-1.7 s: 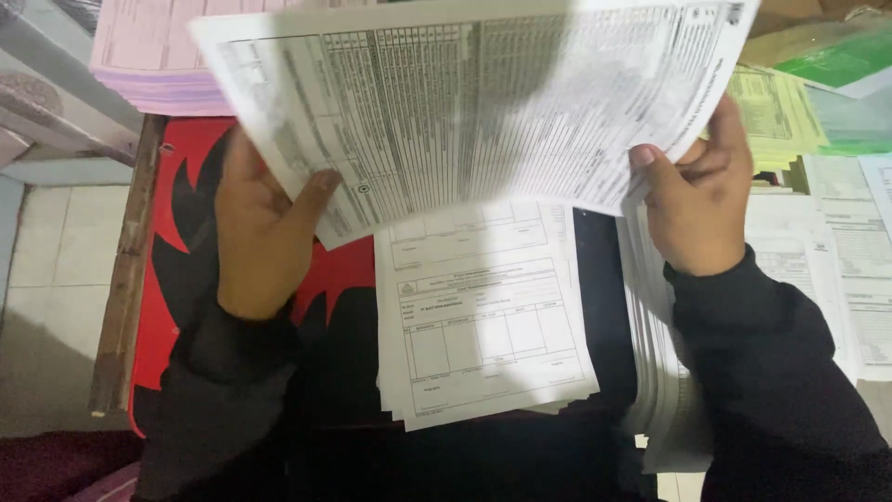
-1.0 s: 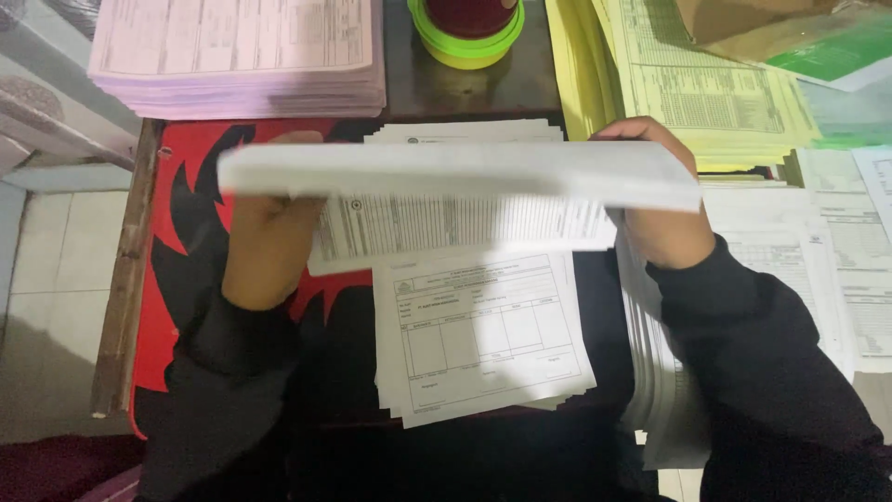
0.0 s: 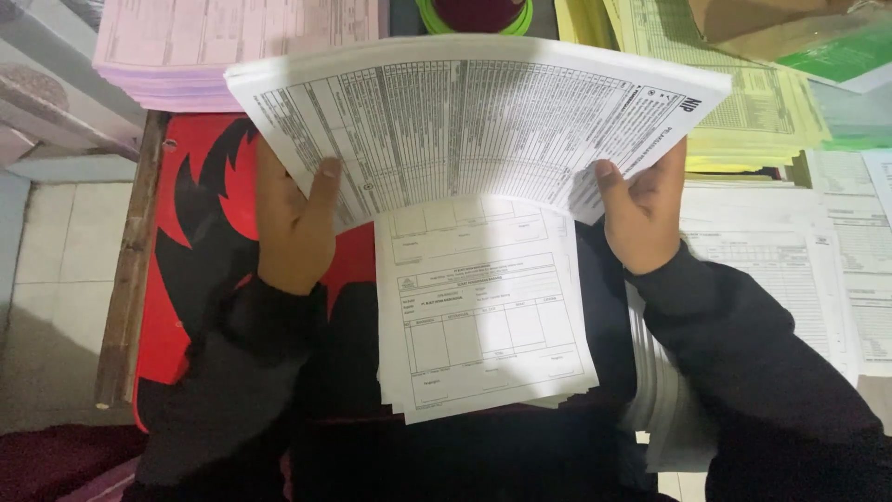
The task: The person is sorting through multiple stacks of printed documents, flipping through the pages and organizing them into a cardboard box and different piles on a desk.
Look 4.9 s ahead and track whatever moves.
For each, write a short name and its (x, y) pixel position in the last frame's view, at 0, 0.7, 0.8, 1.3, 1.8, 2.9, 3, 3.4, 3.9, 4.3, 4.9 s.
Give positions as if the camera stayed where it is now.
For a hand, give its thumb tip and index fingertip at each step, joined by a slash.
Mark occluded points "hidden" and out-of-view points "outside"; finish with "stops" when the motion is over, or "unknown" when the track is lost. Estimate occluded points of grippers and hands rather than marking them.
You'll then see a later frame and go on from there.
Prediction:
stack of white checklist forms: (474, 125) (476, 125) (478, 126) (480, 122) (482, 129) (486, 140) (484, 140) (479, 136) (479, 148) (485, 137) (462, 94)
left hand: (329, 157)/(275, 97) (346, 150)/(328, 117) (338, 150)/(324, 114) (362, 144)/(332, 122) (351, 159)/(324, 129) (371, 154)/(332, 120) (370, 160)/(331, 120) (374, 144)/(350, 131) (380, 166)/(346, 126) (377, 196)/(364, 156) (385, 152)/(365, 110)
right hand: (607, 157)/(671, 94) (615, 149)/(644, 97) (616, 150)/(648, 98) (614, 149)/(638, 103) (620, 146)/(645, 107) (599, 153)/(613, 118) (600, 154)/(620, 117) (602, 152)/(622, 113) (595, 152)/(619, 111) (606, 145)/(618, 109) (604, 156)/(613, 115)

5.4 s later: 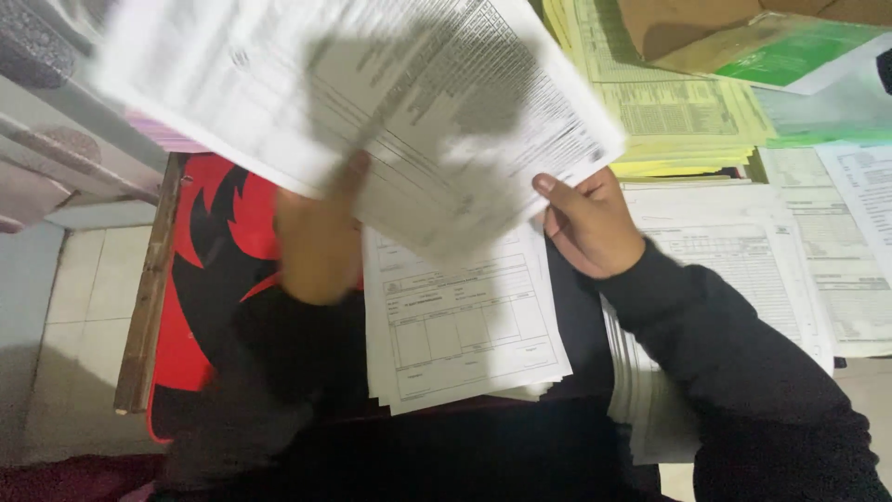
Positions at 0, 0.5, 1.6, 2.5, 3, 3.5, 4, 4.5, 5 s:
stack of white checklist forms: (376, 98) (442, 166) (447, 131) (452, 137) (454, 132) (445, 128) (446, 145) (435, 169) (368, 211)
left hand: (373, 141)/(341, 133) (375, 132)/(370, 152) (339, 170)/(332, 151) (348, 180)/(343, 173) (343, 181)/(333, 165) (341, 178)/(324, 159) (358, 184)/(349, 173) (253, 179)/(317, 168) (330, 272)/(312, 253)
right hand: (545, 195)/(552, 183) (615, 194)/(696, 70) (567, 170)/(580, 139) (566, 164)/(569, 150) (560, 159)/(580, 131) (550, 179)/(560, 143) (533, 171)/(548, 131) (549, 183)/(533, 142) (457, 267)/(470, 218)

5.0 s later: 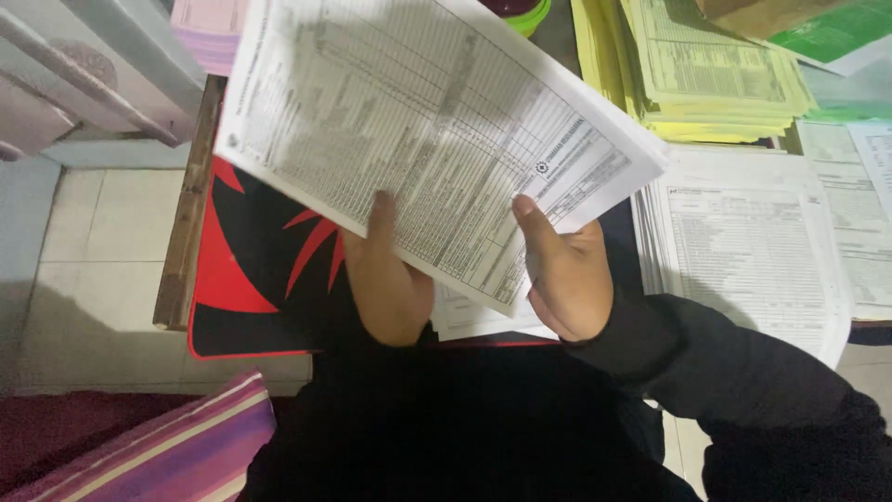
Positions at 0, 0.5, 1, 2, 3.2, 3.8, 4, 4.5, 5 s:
stack of white checklist forms: (425, 132) (266, 222) (257, 378) (270, 308) (203, 202) (203, 169) (212, 157) (159, 119) (48, 160)
left hand: (383, 194)/(358, 180) (279, 315)/(265, 283) (199, 356)/(196, 307) (178, 345)/(181, 327) (124, 201)/(125, 179) (126, 153)/(96, 120) (134, 142)/(114, 112) (83, 118)/(66, 88) (72, 168)/outside
right hand: (518, 189)/(530, 143) (360, 296)/(410, 263) (412, 343)/(363, 328) (313, 251)/(335, 215) (295, 219)/(299, 168) (297, 201)/(292, 175) (296, 192)/(298, 166) (303, 156)/(309, 137) (329, 259)/(309, 270)

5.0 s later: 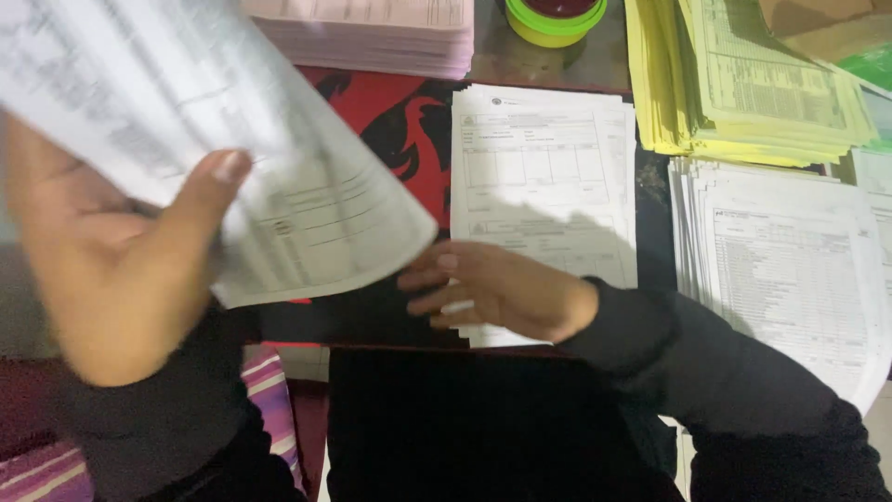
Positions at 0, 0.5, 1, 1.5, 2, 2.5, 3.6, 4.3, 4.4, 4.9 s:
stack of white checklist forms: (223, 139) (644, 358) (738, 401) (669, 338) (634, 277) (691, 262) (672, 253) (592, 248) (568, 245) (483, 243)
stack of white receipt forms: (544, 212) (544, 212) (544, 212) (544, 212) (544, 212) (544, 212) (531, 195) (474, 194) (452, 197) (379, 196)
left hand: (239, 149)/(106, 50) (606, 434)/(568, 380) (521, 336)/(605, 298) (580, 360)/(560, 254) (575, 282)/(542, 205) (510, 226)/(494, 199) (564, 262)/(543, 216) (462, 257)/(455, 215) (434, 258)/(429, 219) (351, 255)/(343, 224)
right hand: (442, 260)/(409, 267) outside/(862, 296) outside (766, 359)/(762, 269) (703, 282)/(723, 234) (743, 291)/(755, 239) (726, 276)/(746, 239) (652, 265)/(679, 230) (633, 263)/(652, 225) (553, 260)/(560, 217)

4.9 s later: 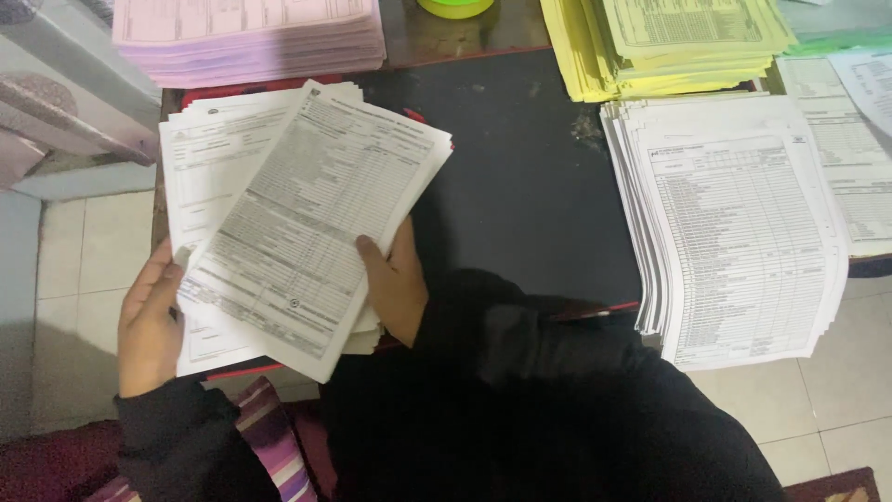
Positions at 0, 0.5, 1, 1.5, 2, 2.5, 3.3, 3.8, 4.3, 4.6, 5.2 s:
stack of white checklist forms: (314, 227) (359, 215) (302, 190) (356, 178) (514, 109) (514, 159) (500, 122) (499, 245) (474, 271) (452, 272) (338, 243)
stack of white receipt forms: (223, 202) (237, 221) (247, 222) (258, 223) stops
brown cardboard box: outside outside outside outside outside outside outside outside outside outside (635, 1)
left hand: (176, 266)/(178, 237) (187, 265)/(194, 239) (267, 290)/(259, 217) (307, 223)/(283, 167) (428, 175)/(392, 124) (410, 195)/(359, 135) (430, 188)/(404, 152) (432, 259)/(436, 218) (420, 270)/(422, 231) (395, 276)/(393, 233) (283, 298)/(257, 255)
right hand: (365, 231)/(383, 186) (398, 223)/(412, 171) (421, 270)/(384, 190) (464, 185)/(451, 101) (576, 179)/(636, 107) (617, 188)/(683, 128) (572, 170)/(582, 140) (573, 257)/(570, 193) outside outside unknown

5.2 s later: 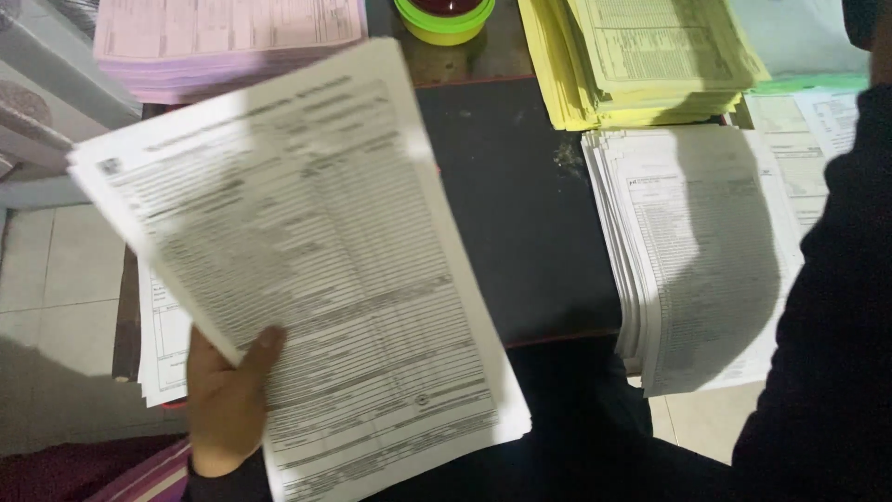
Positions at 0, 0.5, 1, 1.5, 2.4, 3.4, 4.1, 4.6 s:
stack of white checklist forms: (334, 272) (173, 299) (308, 311) (494, 290) (488, 260) (491, 265) (506, 229) (535, 198)
brown cardboard box: (624, 47) (586, 103) (509, 155) (504, 137) stops
left hand: (277, 328)/(251, 283) (132, 390)/(77, 329) (244, 370)/(212, 310) (439, 288)/(433, 244) (434, 343)/(410, 283) (433, 321)/(423, 284) (437, 315)/(430, 293) (432, 258)/(407, 211)

